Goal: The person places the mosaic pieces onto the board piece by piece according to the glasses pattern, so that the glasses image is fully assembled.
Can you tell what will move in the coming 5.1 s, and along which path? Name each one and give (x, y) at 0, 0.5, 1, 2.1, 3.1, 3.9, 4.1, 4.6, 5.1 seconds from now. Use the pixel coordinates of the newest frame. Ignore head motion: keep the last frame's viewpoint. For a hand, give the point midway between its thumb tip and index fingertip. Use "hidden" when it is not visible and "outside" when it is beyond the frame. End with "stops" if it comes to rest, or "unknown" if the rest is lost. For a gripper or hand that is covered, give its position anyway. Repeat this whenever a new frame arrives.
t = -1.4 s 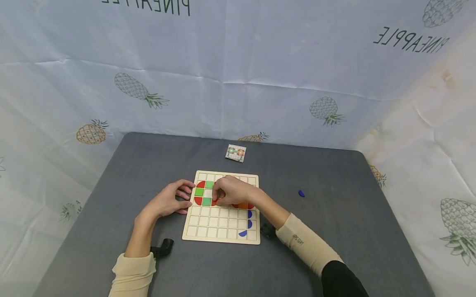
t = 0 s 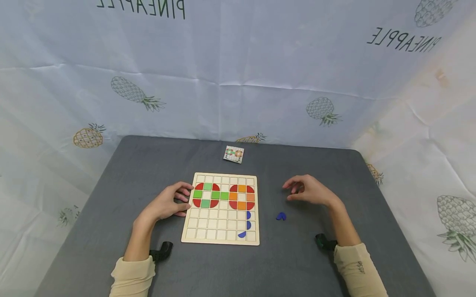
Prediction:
blue semicircle mosaic piece: hidden (300, 193) (300, 193) (257, 189) (198, 210) stops
right hand: (287, 196) (301, 195) (302, 196) (257, 193) (197, 215) (193, 219) (194, 218) (217, 209) (256, 212)

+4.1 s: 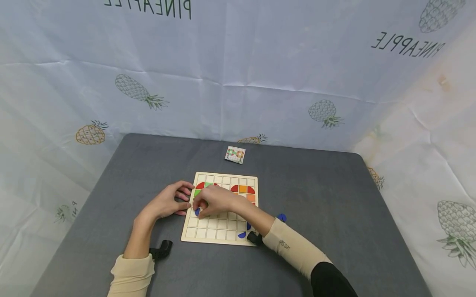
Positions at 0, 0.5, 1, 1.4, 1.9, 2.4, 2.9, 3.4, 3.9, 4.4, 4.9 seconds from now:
blue semicircle mosaic piece: (280, 216) (280, 216) (280, 216) (280, 218) (278, 216) (275, 212) (268, 206) (248, 202) (216, 203) (194, 218) (195, 223)
right hand: (194, 217) (218, 209) (256, 213) (278, 221) (279, 221) (274, 216) (266, 210) (246, 208) (215, 206) (193, 220) (190, 223)

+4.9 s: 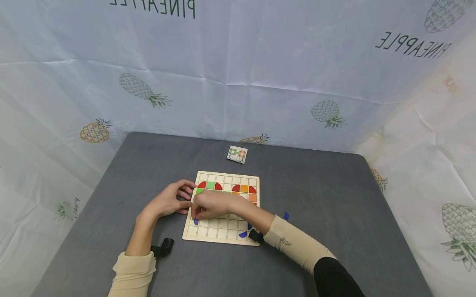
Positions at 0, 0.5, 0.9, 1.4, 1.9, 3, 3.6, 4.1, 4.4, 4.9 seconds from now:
blue semicircle mosaic piece: (286, 216) (286, 216) (287, 216) (287, 216) (287, 216) (286, 217) (260, 213) (228, 212) (213, 222) hidden
right hand: (192, 222) (197, 217) (217, 214) (255, 214) (283, 217) (287, 220) (259, 218) (227, 217) (211, 227) unknown

